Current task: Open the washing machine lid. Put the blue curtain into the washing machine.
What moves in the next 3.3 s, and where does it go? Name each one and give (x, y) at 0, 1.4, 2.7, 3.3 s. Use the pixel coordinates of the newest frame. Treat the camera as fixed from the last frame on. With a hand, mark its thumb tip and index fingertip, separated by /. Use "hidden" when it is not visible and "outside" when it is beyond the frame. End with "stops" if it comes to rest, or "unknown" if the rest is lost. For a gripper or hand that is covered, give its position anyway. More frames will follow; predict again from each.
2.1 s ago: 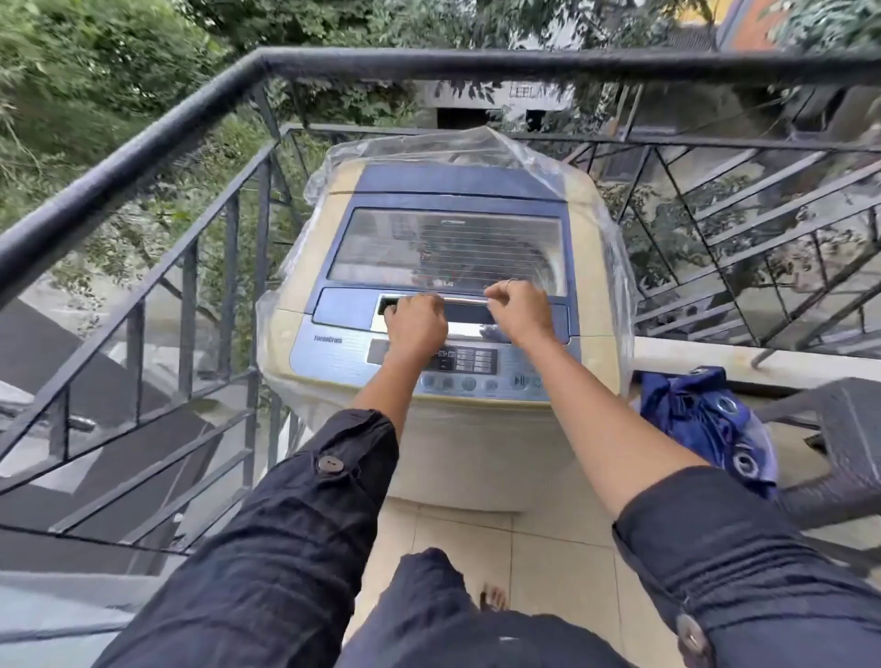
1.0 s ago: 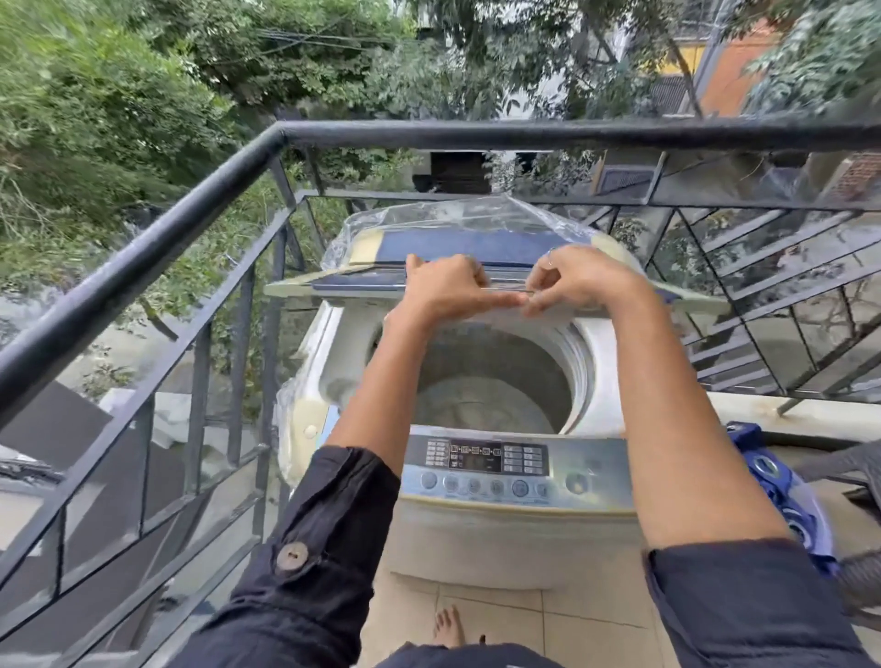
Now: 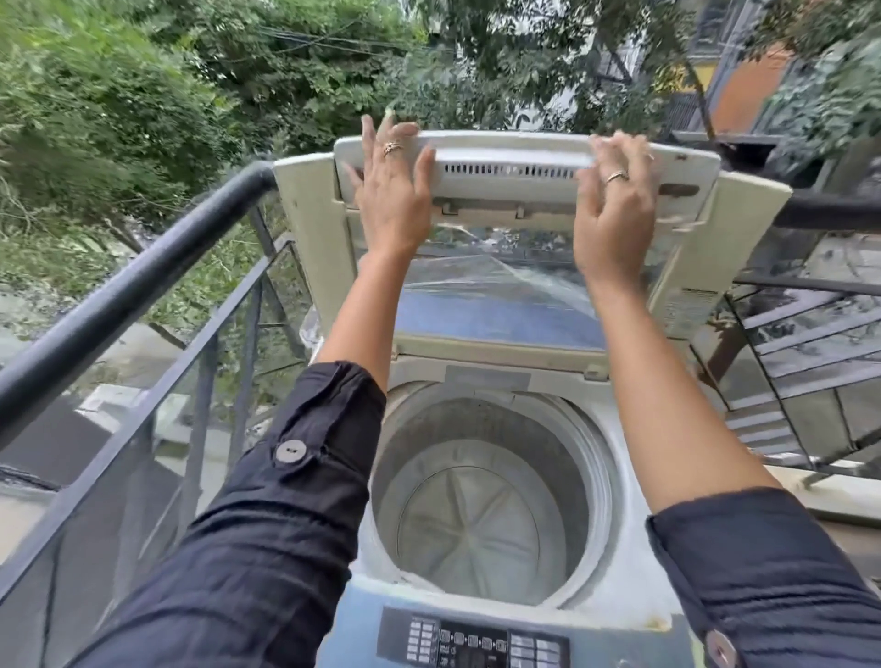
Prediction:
washing machine lid: (507, 248) (506, 262) (517, 284) (517, 284)
blue curtain with eyelets: (809, 626) (809, 626) (809, 626) (835, 604)
left hand: (428, 146)/(423, 137) (436, 215)/(411, 179) outside (796, 559)/(764, 539)
right hand: (591, 163)/(596, 139) (607, 225)/(614, 154) outside (871, 592)/(876, 587)

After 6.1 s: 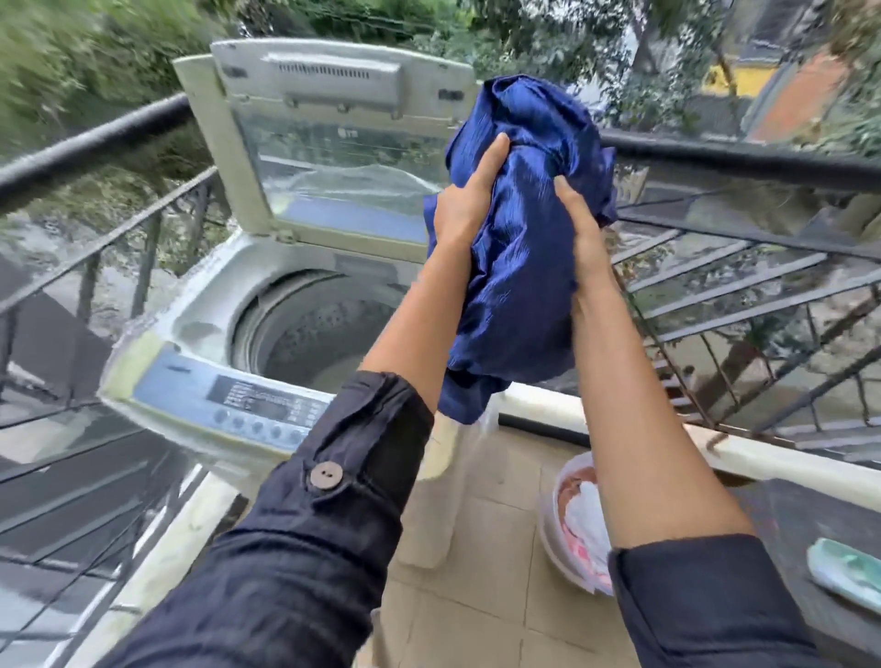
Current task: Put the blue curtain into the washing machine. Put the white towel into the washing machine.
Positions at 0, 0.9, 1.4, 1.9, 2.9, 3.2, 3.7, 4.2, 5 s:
blue curtain with eyelets: (520, 241) (354, 310) (368, 382) stops
white towel: (589, 521) (589, 521) (589, 521) (589, 521) (636, 511) (616, 517) (646, 499) (733, 424) (582, 254)
pink patterned towel: (578, 548) (578, 548) (578, 548) (578, 548) (578, 548) (578, 548) (653, 514) (758, 445) (573, 370)
left hand: (525, 143)/(486, 190) (314, 290)/(308, 288) (367, 262)/(375, 268) (550, 278)/(549, 291) (632, 485)/(608, 477) (616, 506)/(583, 489) (648, 472)/(634, 469) (715, 375)/(676, 396) (573, 194)/(538, 231)
right hand: (546, 193)/(526, 210) (361, 322)/(377, 312) (402, 280)/(396, 278) (585, 290)/(581, 291) (655, 494)/(652, 503) (623, 509)/(637, 517) (659, 479)/(659, 504) (751, 396)/(746, 427) (598, 209)/(600, 256)

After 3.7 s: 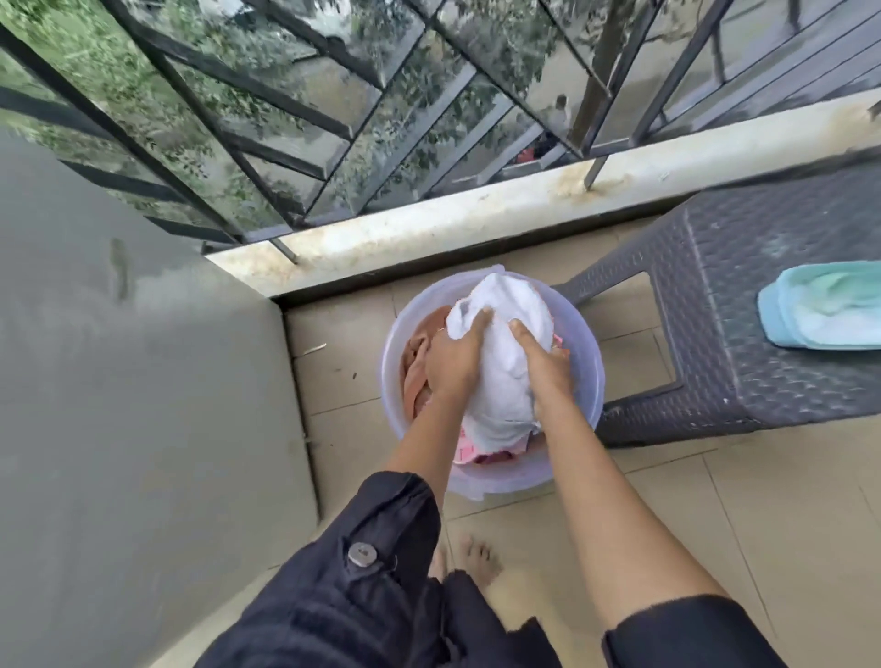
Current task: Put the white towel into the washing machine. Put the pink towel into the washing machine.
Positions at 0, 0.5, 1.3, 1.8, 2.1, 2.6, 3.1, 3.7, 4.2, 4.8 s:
white towel: (501, 355) (573, 72) hidden hidden hidden hidden hidden hidden hidden hidden
pink patterned towel: (485, 446) (462, 482) hidden hidden hidden hidden hidden outside hidden hidden
left hand: (489, 307)/(472, 306) outside/(384, 105) unknown
right hand: (509, 311)/(532, 333) outside/(638, 102) unknown

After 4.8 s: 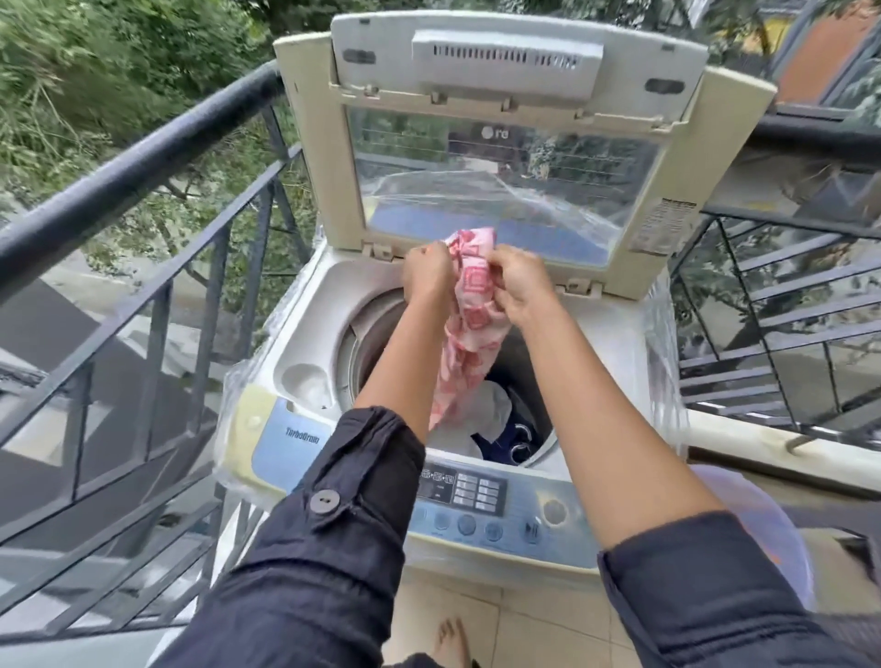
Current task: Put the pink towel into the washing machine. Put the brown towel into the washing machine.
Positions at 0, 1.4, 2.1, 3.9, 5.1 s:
pink patterned towel: (468, 324) (461, 420) stops
brown towel: (739, 541) (739, 541) (761, 547) outside hidden
left hand: (442, 254)/(447, 262) outside/(875, 396) (752, 495)/(718, 481) outside unknown
right hand: (477, 264)/(477, 255) outside (781, 517)/(779, 523) unknown

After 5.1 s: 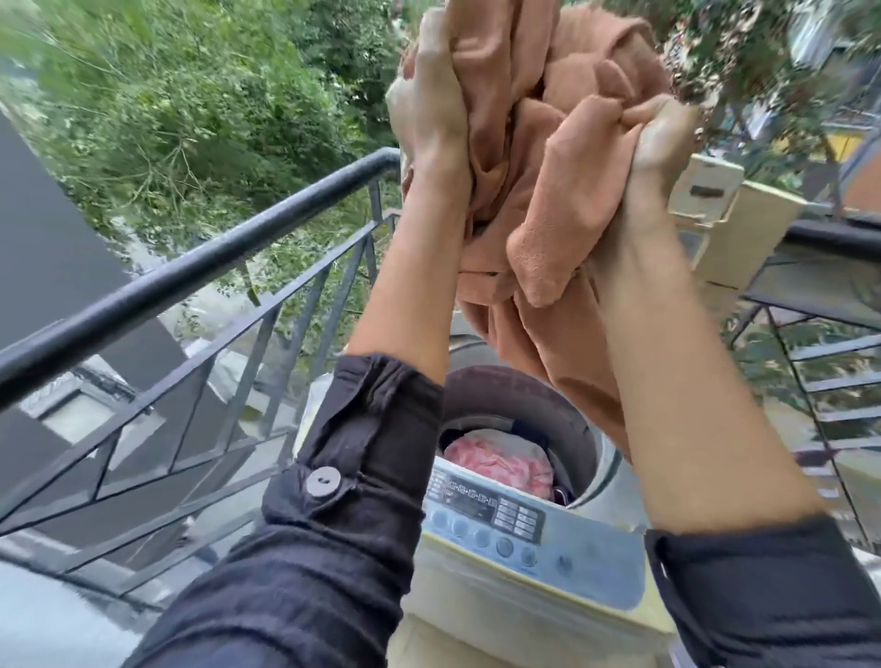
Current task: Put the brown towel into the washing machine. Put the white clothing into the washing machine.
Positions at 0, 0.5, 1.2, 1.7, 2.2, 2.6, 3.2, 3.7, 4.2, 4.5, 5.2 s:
brown towel: hidden hidden (526, 390) (593, 445) (586, 443) (609, 413) (472, 375) (511, 447) stops

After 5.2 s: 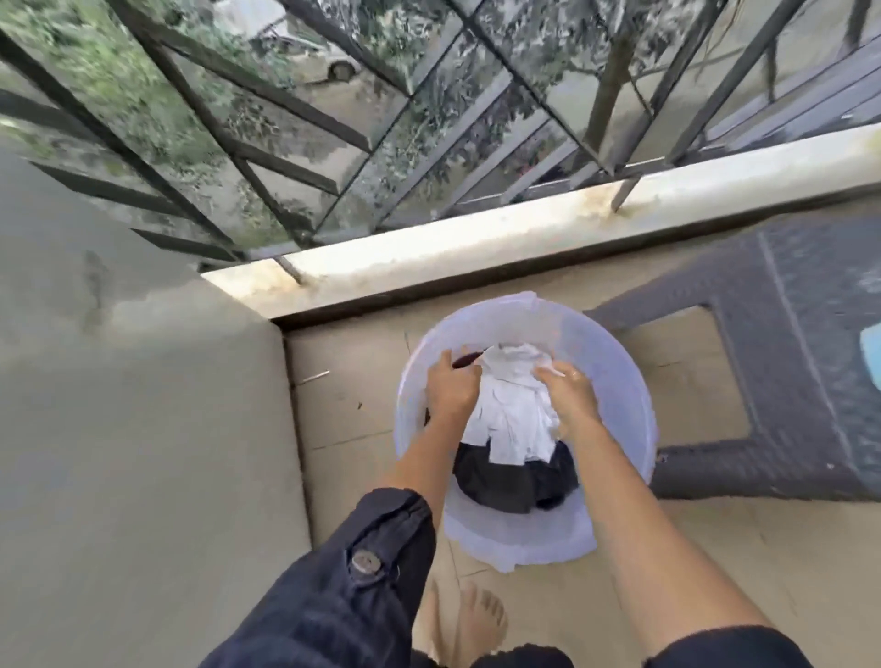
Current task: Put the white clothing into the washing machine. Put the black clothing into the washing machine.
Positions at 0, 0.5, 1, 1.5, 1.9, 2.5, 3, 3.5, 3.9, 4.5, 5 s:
white clothing: (512, 402) (518, 402) (607, 343) hidden hidden outside outside outside outside hidden hidden
black clothing: (509, 479) (509, 479) (509, 479) (509, 479) (509, 479) (509, 479) (509, 479) (509, 479) (509, 479) (509, 479) (513, 424)
left hand: (479, 360)/(458, 350) (477, 409)/(478, 419) (554, 286)/(603, 299) unknown
right hand: (527, 367)/(540, 361) (519, 412)/(537, 416) (810, 293)/(834, 297) unknown

